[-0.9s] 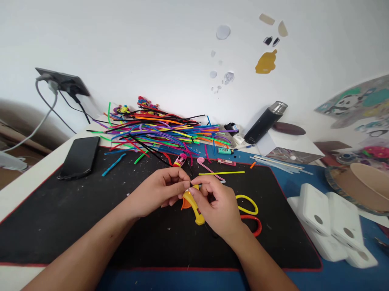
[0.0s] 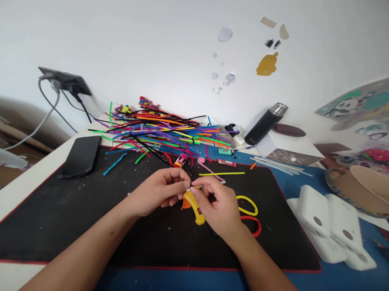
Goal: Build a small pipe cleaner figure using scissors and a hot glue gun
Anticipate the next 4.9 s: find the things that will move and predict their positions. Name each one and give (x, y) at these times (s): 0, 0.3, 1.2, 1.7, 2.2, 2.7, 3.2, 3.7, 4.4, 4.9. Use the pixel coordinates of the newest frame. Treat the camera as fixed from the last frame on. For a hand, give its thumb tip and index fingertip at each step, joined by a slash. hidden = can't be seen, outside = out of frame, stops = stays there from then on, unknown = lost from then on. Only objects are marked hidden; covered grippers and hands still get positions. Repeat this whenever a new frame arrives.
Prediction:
black pipe cleaner: (191, 184) (191, 184) (193, 181) (192, 181) (191, 180) (193, 181) (193, 180) (192, 179) (193, 181) (188, 176)
left hand: (194, 183)/(187, 188) (194, 184)/(187, 189) (193, 182)/(188, 187) (193, 180)/(187, 185) (192, 177)/(188, 183) (193, 181)/(189, 186) (193, 178)/(191, 177) (192, 177)/(189, 182) (196, 180)/(191, 182) (184, 167)/(183, 171)

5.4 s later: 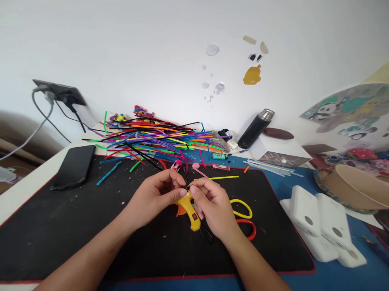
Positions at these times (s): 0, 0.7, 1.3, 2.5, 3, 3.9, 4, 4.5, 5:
black pipe cleaner: (187, 186) (186, 185) (180, 179) (184, 183) (187, 184) (182, 178) (180, 179) (180, 179) (188, 186)
left hand: (190, 191)/(184, 187) (188, 185)/(183, 190) (170, 166)/(170, 175) (185, 180)/(180, 186) (189, 187)/(183, 193) (177, 169)/(172, 175) (172, 167)/(167, 173) (166, 165)/(163, 157) (191, 192)/(186, 187)
right hand: (190, 186)/(190, 192) (184, 191)/(184, 198) (188, 186)/(187, 196) (189, 188)/(187, 196) (189, 187)/(188, 192) stops

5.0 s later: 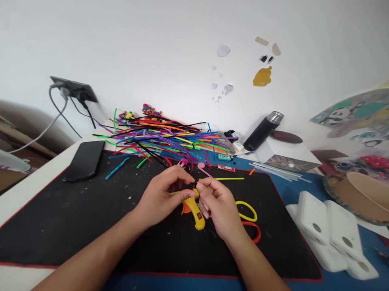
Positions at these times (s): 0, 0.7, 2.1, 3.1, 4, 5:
left hand: (197, 191)/(192, 185) (190, 181)/(192, 179) (193, 187)/(189, 190) (193, 185)/(191, 190) (192, 187)/(192, 188) (193, 183)/(188, 189)

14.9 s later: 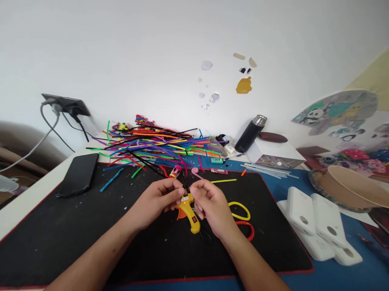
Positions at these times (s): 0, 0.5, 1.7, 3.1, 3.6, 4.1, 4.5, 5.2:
black pipe cleaner: (187, 188) (187, 191) (188, 190) (187, 187) (171, 179) (166, 176) (163, 176) (156, 173)
yellow hot glue gun: (187, 209) (187, 209) (187, 209) (187, 209) (187, 209) (184, 206) (182, 206) (189, 196)
left hand: (188, 189)/(180, 198) (192, 193)/(184, 200) (188, 192)/(185, 199) (185, 188)/(179, 194) (161, 163)/(159, 170) (161, 164)/(159, 170) (159, 163)/(157, 169) (152, 160)/(151, 168)
right hand: (191, 186)/(192, 194) (189, 187)/(191, 195) (189, 188)/(192, 196) (193, 184)/(194, 192) (185, 192)/(187, 199) (189, 216)/(193, 212) (181, 217)/(186, 205) (189, 202)/(198, 204)

